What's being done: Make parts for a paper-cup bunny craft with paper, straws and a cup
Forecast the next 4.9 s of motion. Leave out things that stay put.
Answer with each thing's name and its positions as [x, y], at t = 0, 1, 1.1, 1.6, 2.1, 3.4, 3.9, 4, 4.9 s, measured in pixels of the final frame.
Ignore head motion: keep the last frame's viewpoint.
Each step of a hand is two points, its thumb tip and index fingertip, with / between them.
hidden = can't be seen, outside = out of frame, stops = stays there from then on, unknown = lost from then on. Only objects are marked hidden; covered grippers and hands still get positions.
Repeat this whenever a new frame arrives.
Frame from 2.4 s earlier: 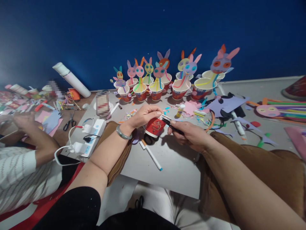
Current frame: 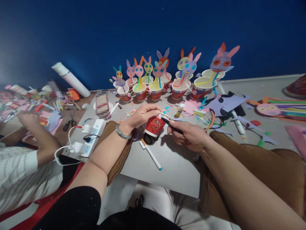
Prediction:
red patterned paper cup: [155, 126] [155, 126] [155, 126] [155, 125] [156, 126] [161, 121] stops
small dark thread snips: [172, 125] [172, 125] [172, 125] [172, 125] [168, 121] [174, 118] stops
right hand: [168, 120]/[168, 131] [167, 119]/[169, 131] [167, 120]/[169, 131] [167, 120]/[170, 132] [168, 120]/[170, 131] [170, 121]/[175, 122] stops

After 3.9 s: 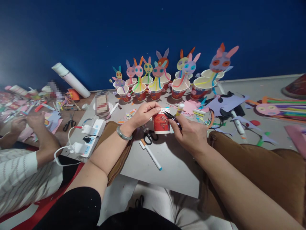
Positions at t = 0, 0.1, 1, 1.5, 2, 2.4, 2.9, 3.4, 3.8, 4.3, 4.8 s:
red patterned paper cup: [161, 121] [161, 121] [163, 121] [165, 114] [168, 114] [168, 114] [166, 118] [161, 120] [160, 120] [157, 123] [154, 126]
left hand: [163, 108]/[161, 112] [163, 108]/[161, 112] [164, 110]/[162, 112] [167, 112]/[164, 113] [169, 112]/[162, 113] [169, 112]/[162, 113] [167, 110]/[163, 111] [163, 107]/[162, 109] [161, 107]/[160, 109] [162, 109]/[161, 112] [162, 111]/[161, 114]

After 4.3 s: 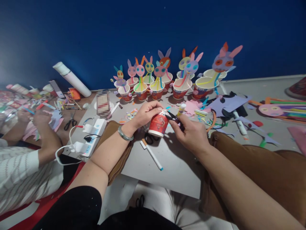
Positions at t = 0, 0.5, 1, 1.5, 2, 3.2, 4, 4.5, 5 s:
red patterned paper cup: [159, 123] [156, 126] [156, 126] [156, 126] [156, 126] [160, 126] [163, 124] stops
small dark thread snips: [174, 118] [171, 121] [171, 121] [170, 120] [171, 121] [179, 116] stops
left hand: [164, 109]/[163, 112] [163, 111]/[162, 114] [163, 111]/[162, 114] [164, 111]/[163, 114] [165, 111]/[163, 114] [167, 112]/[164, 115] [169, 116]/[167, 116] [169, 113]/[164, 115] [170, 119]/[168, 119]

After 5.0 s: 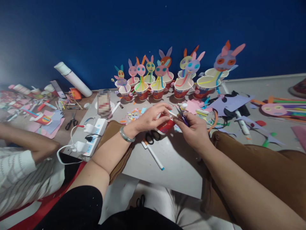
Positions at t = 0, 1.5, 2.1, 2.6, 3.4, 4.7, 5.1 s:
red patterned paper cup: [166, 123] [168, 118] [169, 115] [167, 113] [168, 116] [168, 130] [169, 129]
small dark thread snips: [183, 116] [187, 115] [186, 118] [187, 118] [189, 115] [182, 119] [182, 119]
left hand: [171, 118]/[169, 119] [169, 112]/[167, 99] [174, 126]/[176, 105] [173, 122]/[171, 105] [170, 114]/[169, 105] [172, 123]/[168, 125] [172, 123]/[170, 124]
right hand: [174, 119]/[179, 123] [177, 116]/[181, 120] [175, 117]/[176, 119] [175, 118]/[176, 118] [179, 117]/[180, 118] [175, 122]/[174, 122] [175, 122]/[175, 122]

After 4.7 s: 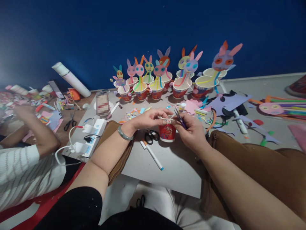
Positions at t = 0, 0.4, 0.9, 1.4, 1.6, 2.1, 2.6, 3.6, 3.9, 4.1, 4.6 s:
small dark thread snips: [180, 119] [180, 119] [180, 118] [179, 119] [181, 120] [175, 124] [171, 126] stops
left hand: [171, 123]/[167, 125] [171, 123]/[169, 124] [171, 122]/[168, 124] [170, 123]/[165, 126] [170, 119]/[168, 123] [170, 119]/[166, 122] [171, 119]/[166, 123] [171, 116]/[169, 121] stops
right hand: [174, 122]/[173, 122] [174, 121]/[174, 122] [172, 121]/[174, 121] [171, 122]/[172, 121] [172, 122]/[173, 119] [173, 126]/[167, 122] [174, 127]/[169, 123] stops

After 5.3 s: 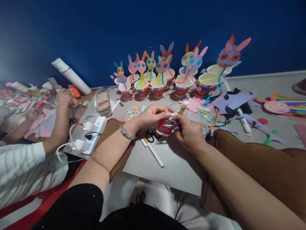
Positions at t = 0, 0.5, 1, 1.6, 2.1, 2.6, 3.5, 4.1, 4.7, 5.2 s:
red patterned paper cup: [164, 125] [164, 120] [163, 121] [161, 122] [161, 122] [161, 122] [164, 116] [164, 115] [167, 111] [168, 111]
small dark thread snips: [174, 126] [174, 122] [176, 118] [174, 118] [173, 118] [173, 118] [175, 119] [175, 120] [178, 118] [178, 118]
left hand: [174, 113]/[169, 119] [169, 107]/[167, 113] [168, 107]/[170, 110] [168, 108]/[167, 111] [168, 109]/[166, 112] [168, 109]/[165, 113] [166, 104]/[167, 106] stops
right hand: [177, 127]/[171, 121] [168, 123]/[174, 122] [171, 120]/[176, 119] [171, 120]/[174, 120] [170, 121]/[174, 122] [170, 120]/[174, 122] [174, 112]/[174, 125] [173, 113]/[172, 123] [175, 111]/[174, 120] [176, 111]/[174, 119]

